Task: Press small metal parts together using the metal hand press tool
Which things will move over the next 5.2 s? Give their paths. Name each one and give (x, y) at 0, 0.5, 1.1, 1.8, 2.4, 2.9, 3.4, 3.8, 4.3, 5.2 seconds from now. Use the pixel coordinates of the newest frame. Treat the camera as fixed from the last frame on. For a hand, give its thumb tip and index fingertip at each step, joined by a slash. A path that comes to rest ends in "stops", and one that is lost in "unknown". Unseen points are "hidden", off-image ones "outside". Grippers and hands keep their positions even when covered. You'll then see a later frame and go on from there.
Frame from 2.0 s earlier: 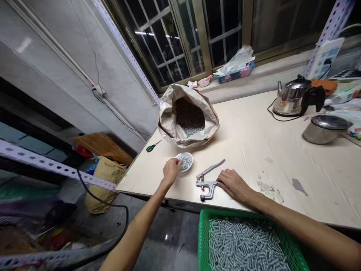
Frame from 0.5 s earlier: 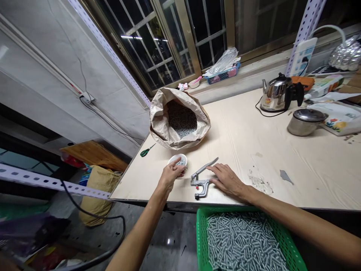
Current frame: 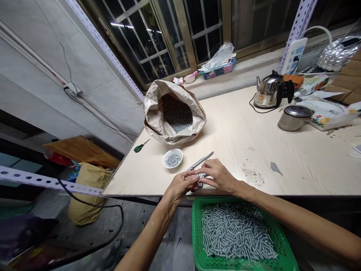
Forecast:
metal hand press pliers: (199, 169) (200, 175) (200, 174) (201, 178) (201, 177) (207, 177) (208, 172) (201, 178) (199, 177) (198, 177)
left hand: (201, 176)/(200, 173) (192, 180)/(190, 184) (195, 179)/(191, 184) (198, 186)/(191, 188) (199, 185)/(192, 188) (209, 182)/(207, 164) (208, 176)/(207, 172) (195, 181)/(188, 189) (189, 184)/(188, 185) (171, 159)/(174, 162)
right hand: (198, 180)/(195, 173) (209, 175)/(210, 174) (209, 170)/(211, 175) (209, 176)/(212, 177) (214, 183)/(209, 163) (213, 181)/(211, 168) (213, 173)/(213, 172) (211, 179)/(210, 174) (210, 176)/(212, 177) (209, 175)/(210, 176)

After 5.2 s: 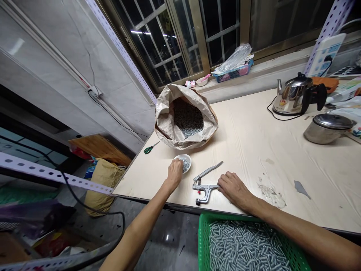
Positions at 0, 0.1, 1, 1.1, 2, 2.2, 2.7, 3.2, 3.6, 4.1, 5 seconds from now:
metal hand press pliers: (207, 187) (207, 187) (208, 185) (208, 185) (206, 189) (202, 186) (202, 186) (207, 189) (208, 189) (209, 189) (213, 182)
left hand: (180, 165)/(183, 167) (179, 164)/(181, 165) (199, 189)/(197, 189) (199, 187)/(196, 189) (203, 200)/(196, 199) (202, 201)/(196, 199) (202, 199)/(196, 200) (205, 200)/(198, 200) (206, 198)/(198, 200) (207, 199)/(197, 202) (214, 186)/(212, 183)
right hand: (219, 186)/(220, 187) (218, 186)/(220, 187) (219, 184)/(222, 188) (219, 184)/(222, 188) (212, 189)/(205, 186) (203, 195)/(198, 194) (204, 196)/(198, 196) (216, 167)/(214, 169) (215, 177)/(215, 170) (220, 194)/(212, 176) (218, 184)/(219, 185)

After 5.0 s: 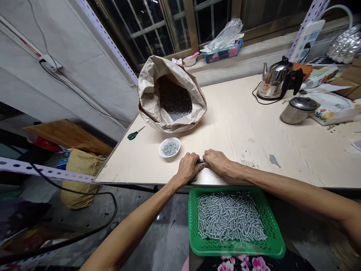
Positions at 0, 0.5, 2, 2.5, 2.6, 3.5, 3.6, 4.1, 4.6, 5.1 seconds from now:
metal hand press pliers: (201, 162) (194, 168) (205, 156) (203, 156) (204, 158) (203, 160) (203, 160) (205, 167) stops
left hand: (201, 166)/(200, 163) (185, 169)/(180, 178) (167, 149)/(169, 151) (191, 158)/(191, 159) (195, 161)/(193, 162) (197, 166)/(194, 172) (197, 166)/(194, 173) (204, 176)/(196, 179) (207, 175)/(195, 180) (209, 174)/(197, 179)
right hand: (205, 163)/(206, 164) (202, 169)/(201, 166) (215, 154)/(213, 156) (213, 154)/(211, 158) (213, 155)/(211, 159) (213, 156)/(211, 159) (213, 156)/(211, 160) (210, 160)/(207, 155) (210, 147)/(211, 151) (218, 172)/(209, 149)

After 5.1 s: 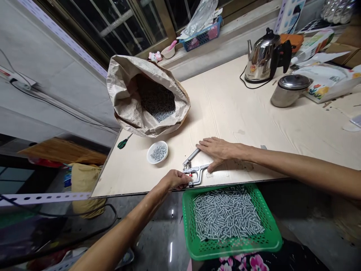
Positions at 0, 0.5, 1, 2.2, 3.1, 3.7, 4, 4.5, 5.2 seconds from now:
metal hand press pliers: (197, 169) (198, 169) (199, 170) (189, 167) (188, 164) (192, 149) (190, 153) (189, 158) (188, 164)
left hand: (197, 179)/(187, 184) (198, 181)/(187, 185) (198, 178)/(189, 183) (181, 161)/(179, 154) (177, 163)/(176, 170) (191, 182)/(193, 183) (154, 157)/(157, 158) (159, 153)/(160, 154) (167, 172)/(169, 173)
right hand: (208, 173)/(197, 149) (208, 172)/(205, 154) (214, 173)/(204, 151) (201, 167)/(194, 154) (194, 163)/(195, 164) (199, 151)/(199, 153) (197, 154)/(197, 156) (192, 158)/(195, 159) (193, 163)/(195, 163)

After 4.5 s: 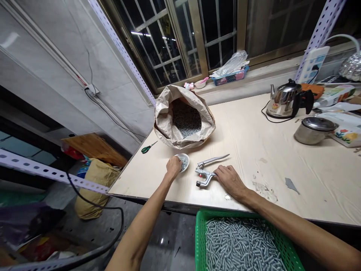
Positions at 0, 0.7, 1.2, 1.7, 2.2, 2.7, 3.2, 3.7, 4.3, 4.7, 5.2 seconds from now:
metal hand press pliers: (209, 173) (208, 179) (208, 179) (207, 179) (207, 180) (206, 186) (207, 185) (209, 186) (215, 184) (217, 181) (212, 185)
left hand: (180, 163)/(181, 164) (186, 182)/(187, 184) (180, 185)/(183, 188) (199, 183)/(196, 188) (203, 185)/(199, 191) (204, 194)/(198, 198) (205, 195)/(195, 200) (207, 195)/(198, 199) (216, 191)/(215, 174) (215, 185)/(214, 182) unknown
right hand: (213, 174)/(215, 176) (212, 178)/(215, 179) (212, 179)/(215, 180) (211, 179)/(216, 180) (212, 179)/(215, 181) (210, 184)/(214, 184) (214, 183)/(215, 185) (216, 191)/(211, 169) (221, 189)/(213, 173) (221, 181)/(221, 181) unknown

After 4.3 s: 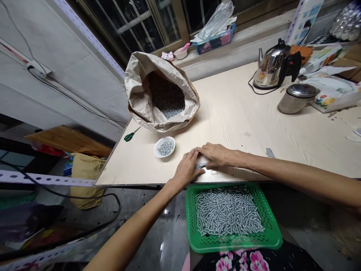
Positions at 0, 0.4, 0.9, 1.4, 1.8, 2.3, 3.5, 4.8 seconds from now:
metal hand press pliers: (201, 163) (203, 161) (198, 164) (193, 168) (194, 162) (200, 145) (195, 156) (190, 160)
left hand: (203, 170)/(200, 154) (201, 164)/(200, 161) unknown
right hand: (207, 167)/(199, 154) (207, 160)/(207, 159) unknown

